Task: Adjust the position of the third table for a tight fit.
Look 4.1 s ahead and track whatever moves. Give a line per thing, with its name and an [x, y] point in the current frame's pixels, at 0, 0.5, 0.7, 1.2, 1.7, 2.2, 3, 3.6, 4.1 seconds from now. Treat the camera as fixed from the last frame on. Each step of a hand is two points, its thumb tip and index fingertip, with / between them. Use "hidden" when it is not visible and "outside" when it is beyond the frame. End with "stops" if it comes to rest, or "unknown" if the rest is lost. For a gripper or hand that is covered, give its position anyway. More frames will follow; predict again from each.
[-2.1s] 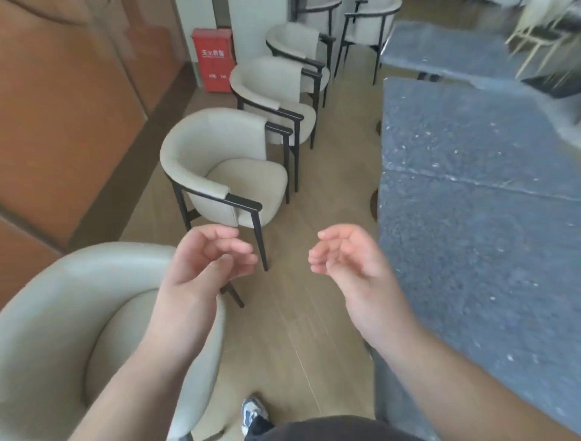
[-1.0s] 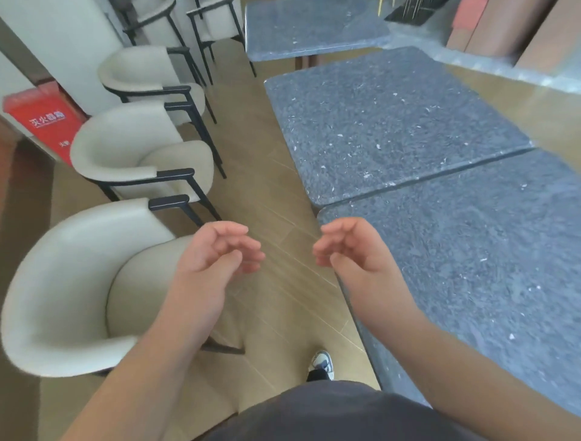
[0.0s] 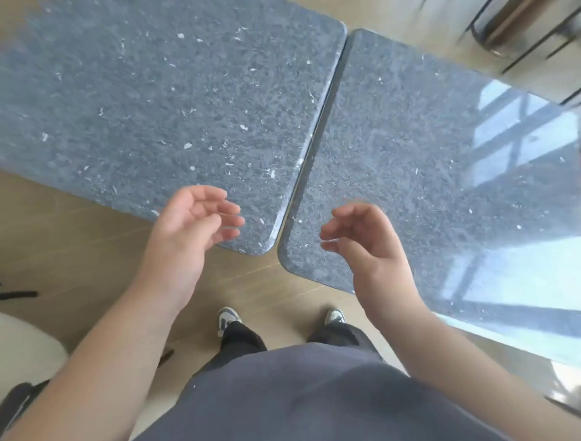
dark gray speckled square table: [436, 173] [436, 173] [436, 173] [436, 173] [420, 202] [420, 200] [420, 203] [420, 200] [416, 199]
left hand: [215, 220]/[225, 197] [249, 229]/[265, 215] [266, 238]/[281, 225] [287, 276]/[293, 276] [301, 250]/[307, 257] [301, 250]/[307, 258] [300, 251]/[305, 259] [297, 251]/[301, 260] [299, 256]/[302, 260]
right hand: [344, 246]/[335, 218] [341, 263]/[343, 237] [344, 268]/[344, 242] [328, 291]/[320, 289] [346, 264]/[328, 262] [347, 264]/[335, 262] [346, 267]/[334, 265] [344, 266]/[331, 264] [344, 266]/[329, 265]

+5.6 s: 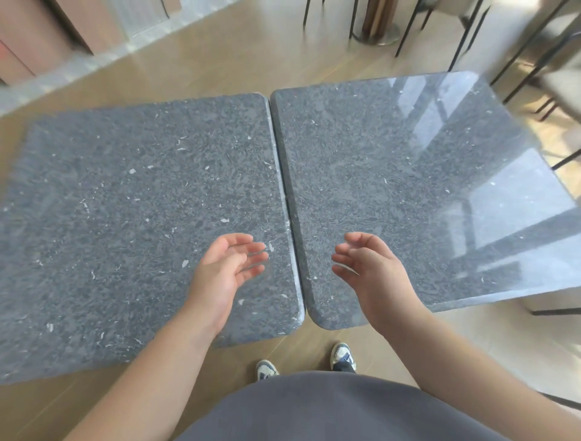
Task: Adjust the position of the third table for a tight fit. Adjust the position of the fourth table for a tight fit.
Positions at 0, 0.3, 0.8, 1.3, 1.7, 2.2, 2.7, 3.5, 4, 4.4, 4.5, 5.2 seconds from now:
left hand: [241, 258]/[251, 241] [218, 240]/[227, 218] [180, 255]/[188, 233] [215, 282]/[225, 263] [293, 286]/[301, 266] [487, 215]/[505, 196] outside outside outside outside outside outside
right hand: [348, 253]/[344, 239] [346, 241]/[340, 221] [330, 258]/[321, 235] [361, 281]/[352, 260] [437, 259]/[428, 242] outside outside outside outside outside outside outside

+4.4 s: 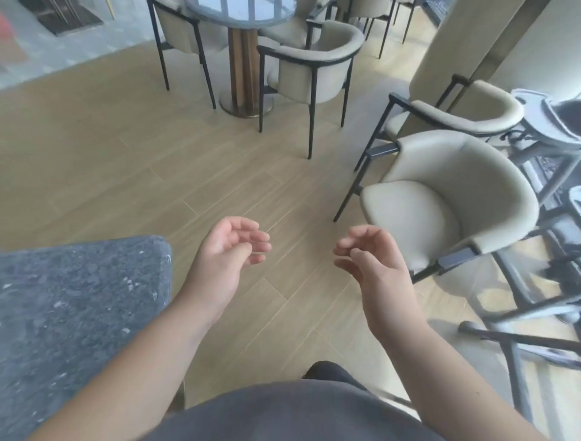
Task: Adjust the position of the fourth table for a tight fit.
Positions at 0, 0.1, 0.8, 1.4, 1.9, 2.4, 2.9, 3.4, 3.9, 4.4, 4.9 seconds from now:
dark gray speckled square table: [59, 327] [59, 327] [59, 327] [59, 327] [59, 327] [59, 327] [59, 327] [59, 327] outside outside outside
left hand: [241, 251]/[255, 231] [236, 217]/[247, 198] [136, 94]/[133, 76] outside outside outside outside outside outside outside outside
right hand: [356, 258]/[347, 236] [340, 218]/[332, 199] [191, 63]/[176, 52] [34, 34]/[10, 23] outside outside outside outside outside outside outside

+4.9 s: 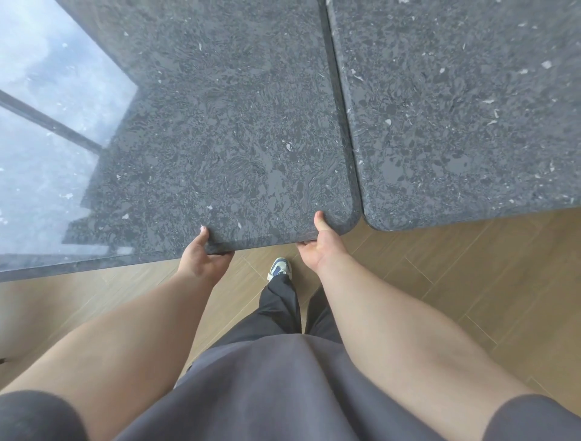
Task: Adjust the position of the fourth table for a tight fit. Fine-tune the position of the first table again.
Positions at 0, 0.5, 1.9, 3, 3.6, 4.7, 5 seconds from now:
left hand: [210, 224]/[218, 224] [210, 223]/[221, 227] [212, 230]/[219, 236] [217, 236]/[222, 238] [314, 251]/[315, 250] outside outside
right hand: [312, 209]/[307, 217] [313, 209]/[307, 218] [315, 221]/[305, 229] [314, 241]/[308, 240] [365, 253]/[358, 232] outside outside

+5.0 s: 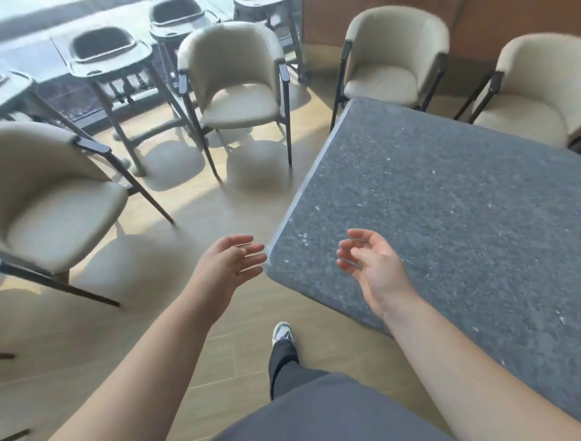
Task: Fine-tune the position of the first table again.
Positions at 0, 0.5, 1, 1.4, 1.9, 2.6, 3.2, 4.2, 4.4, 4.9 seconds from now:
left hand: [240, 257]/[251, 243] [186, 150]/[195, 144] [162, 89]/[169, 82] [205, 42]/[214, 41] [292, 8]/[297, 3] outside outside outside outside outside
right hand: [354, 255]/[348, 237] [281, 164]/[273, 149] [233, 107]/[230, 92] [265, 72]/[264, 58] [337, 35]/[338, 22] [403, 11]/[409, 4] [501, 27]/[513, 21] outside outside [580, 121]/outside

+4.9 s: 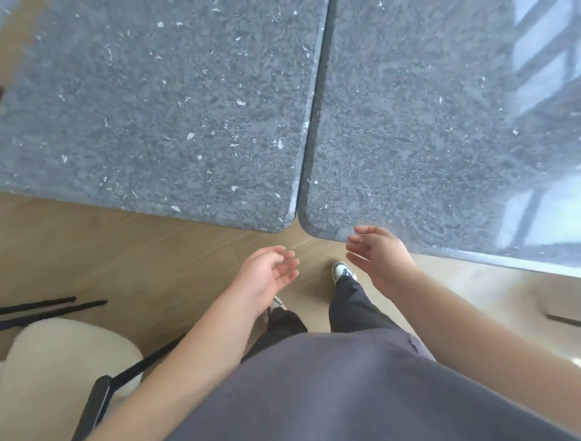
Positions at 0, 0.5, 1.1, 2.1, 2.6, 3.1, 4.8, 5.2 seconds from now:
dark gray speckled square table: [454, 118] [454, 118] [445, 142] [473, 119] [473, 117] [472, 123] [425, 65] [425, 65]
left hand: [280, 263]/[285, 252] [324, 249]/[325, 252] [331, 216]/[337, 223] [336, 215]/[338, 221] [336, 217]/[339, 222] [335, 218]/[339, 223] [275, 258]/[271, 248] [240, 228]/[244, 218]
right hand: [359, 241]/[354, 233] [380, 240]/[371, 246] [394, 221]/[379, 222] [395, 221]/[382, 228] [393, 224]/[382, 230] [393, 226]/[381, 229] [352, 247]/[346, 251] [338, 208]/[327, 203]

